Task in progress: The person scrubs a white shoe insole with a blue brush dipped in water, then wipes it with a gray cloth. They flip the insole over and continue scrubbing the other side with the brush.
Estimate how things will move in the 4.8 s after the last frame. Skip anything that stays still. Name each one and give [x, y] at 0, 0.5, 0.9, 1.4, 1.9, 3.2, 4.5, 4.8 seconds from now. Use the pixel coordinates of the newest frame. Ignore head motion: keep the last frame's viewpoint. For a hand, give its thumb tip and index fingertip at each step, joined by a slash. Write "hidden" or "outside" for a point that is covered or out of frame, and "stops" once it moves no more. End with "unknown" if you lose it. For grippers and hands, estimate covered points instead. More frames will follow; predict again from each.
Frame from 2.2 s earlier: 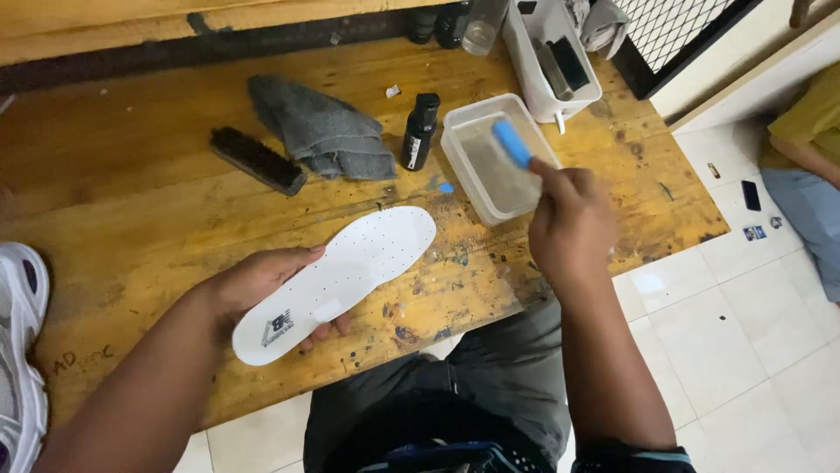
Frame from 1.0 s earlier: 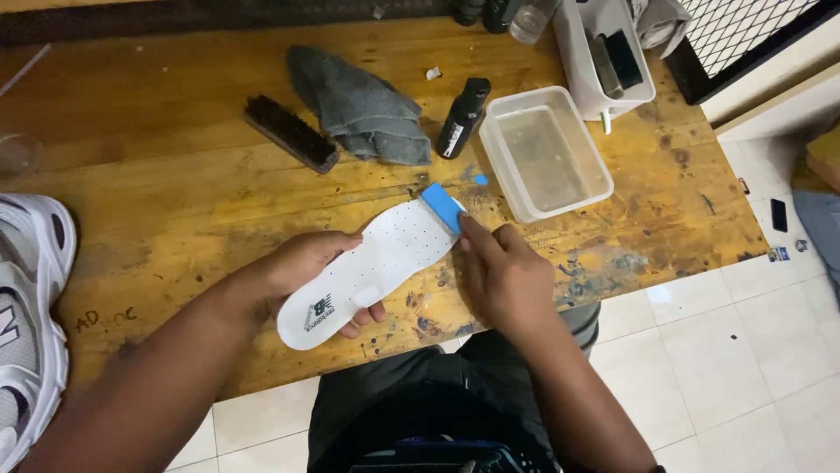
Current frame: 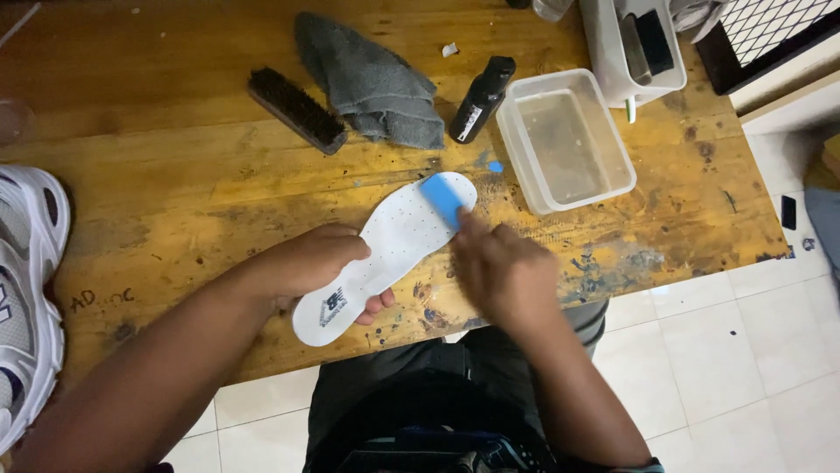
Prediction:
blue brush with red handle: [450, 212] [454, 208] [413, 234] [426, 218] [446, 206] [460, 198] [440, 210] [452, 191]
right hand: [463, 239]/[458, 219] [463, 235]/[462, 218] [431, 263]/[421, 243] [441, 247]/[434, 246] [453, 234]/[454, 231] [467, 224]/[467, 209] [451, 228]/[449, 230] [466, 220]/[464, 200]

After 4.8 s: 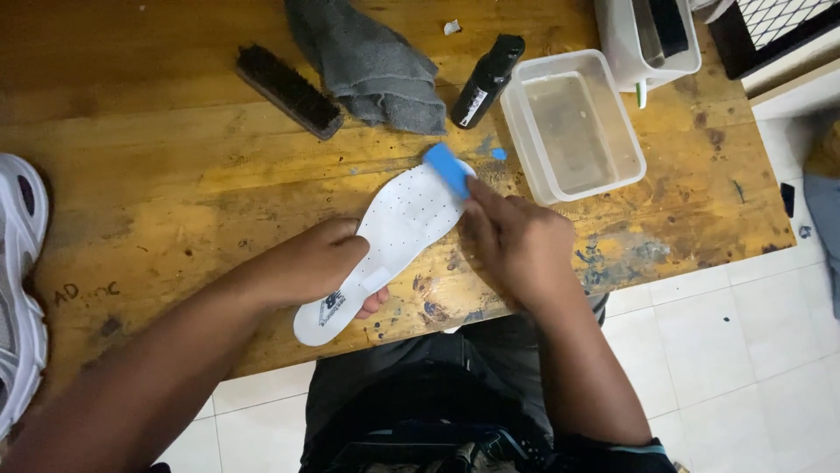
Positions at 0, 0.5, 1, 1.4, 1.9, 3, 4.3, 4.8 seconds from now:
blue brush with red handle: [457, 180] [441, 193] [427, 221] [600, 160] [591, 130] [646, 122] [449, 209] [456, 203]
left hand: [374, 249]/[392, 274] [373, 249]/[393, 275] [373, 250]/[393, 273] [372, 257]/[398, 267] [381, 255]/[381, 252] [377, 254]/[382, 277] [365, 250]/[353, 277] [366, 246]/[357, 273]
right hand: [472, 210]/[469, 189] [456, 216]/[445, 202] [441, 242]/[428, 226] [599, 194]/[625, 161] [605, 146]/[606, 135] [661, 156]/[664, 128] [454, 245]/[463, 244] [460, 234]/[472, 239]

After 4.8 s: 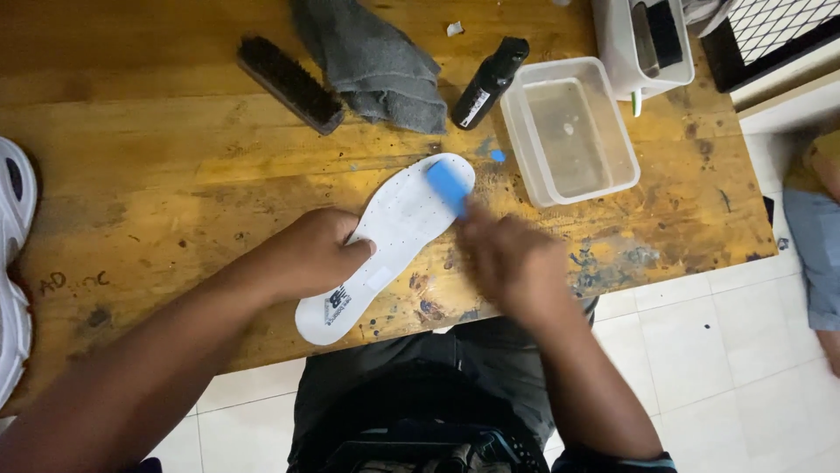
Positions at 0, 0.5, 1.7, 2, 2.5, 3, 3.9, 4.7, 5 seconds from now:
blue brush with red handle: [457, 200] [471, 181] [431, 226] [421, 224] [406, 213] [406, 210] [430, 226] [434, 239] [573, 185]
right hand: [461, 231]/[472, 236] [480, 212]/[479, 194] [442, 254]/[438, 244] [433, 252]/[426, 245] [430, 236]/[415, 220] [433, 241]/[418, 241] [446, 246]/[436, 240] [456, 260]/[440, 244] [578, 222]/[595, 190]

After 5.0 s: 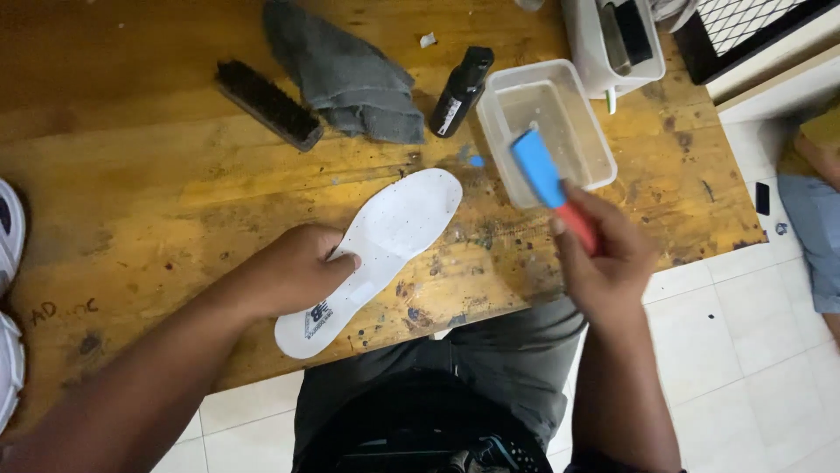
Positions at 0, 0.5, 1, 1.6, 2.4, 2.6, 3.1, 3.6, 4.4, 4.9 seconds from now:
blue brush with red handle: [547, 185] [568, 142] [555, 141] [569, 143] [452, 215] [441, 215] [452, 205] [466, 210] [452, 225] [430, 244]
left hand: [350, 256]/[336, 285] [362, 264]/[355, 290] [356, 264]/[356, 286] [358, 264]/[354, 287] [360, 265]/[349, 292] [356, 269]/[346, 295] stops
right hand: [555, 222]/[568, 189] [581, 163]/[581, 147] [576, 158]/[570, 147] [583, 167]/[582, 153] [469, 248]/[464, 224] [444, 246]/[449, 234] [460, 234]/[460, 223] [479, 240]/[477, 225] [463, 249]/[463, 241] [448, 267]/[439, 258]

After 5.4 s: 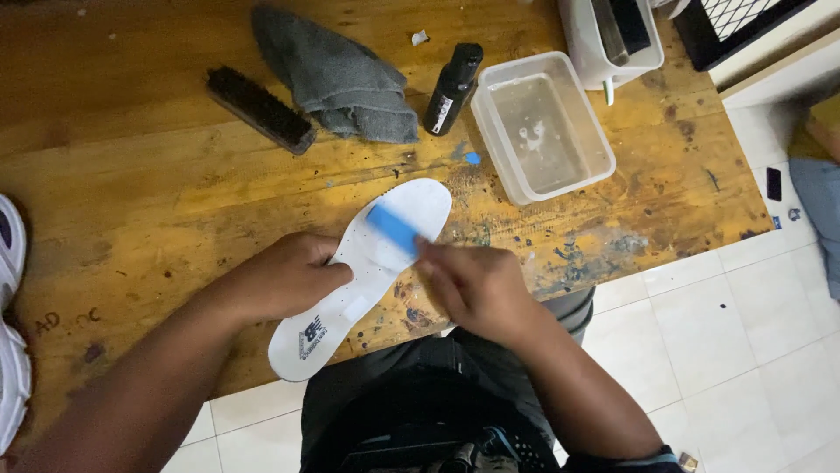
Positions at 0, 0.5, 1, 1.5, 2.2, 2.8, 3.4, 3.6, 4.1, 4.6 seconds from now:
blue brush with red handle: [406, 239] [417, 221] [420, 207] [414, 214] [393, 257] [408, 248] [402, 257] [391, 272] [408, 249] [448, 195]
left hand: [355, 262]/[339, 291] [352, 266]/[336, 295] [348, 268]/[325, 293] [349, 273]/[322, 295] [350, 272]/[324, 296] stops
right hand: [424, 262]/[413, 253] [431, 253]/[427, 244] [433, 239]/[429, 223] [433, 243]/[424, 221] [416, 282]/[400, 270] [424, 270]/[421, 261] [428, 271]/[424, 261] [405, 301]/[399, 292] [423, 279]/[420, 273] [456, 225]/[457, 212]

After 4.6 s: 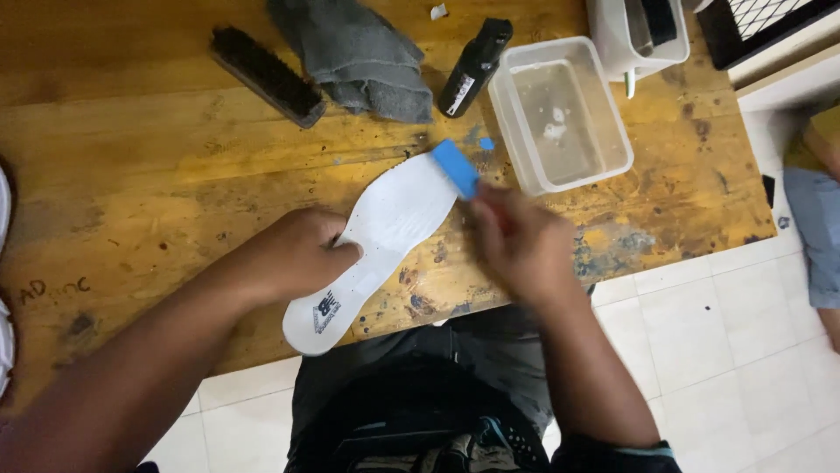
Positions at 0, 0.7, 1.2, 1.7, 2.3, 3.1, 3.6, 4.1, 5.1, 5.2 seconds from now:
blue brush with red handle: [465, 180] [405, 233] [434, 204] [468, 180] [445, 196] [440, 180] [430, 200] [396, 232] [459, 169] [401, 220]
right hand: [471, 211]/[472, 198] [415, 263]/[410, 251] [439, 242]/[442, 236] [481, 209]/[477, 194] [451, 228]/[453, 219] [453, 217]/[448, 202] [442, 227]/[439, 221] [419, 259]/[410, 254] [469, 199]/[470, 187] [418, 255]/[413, 246]

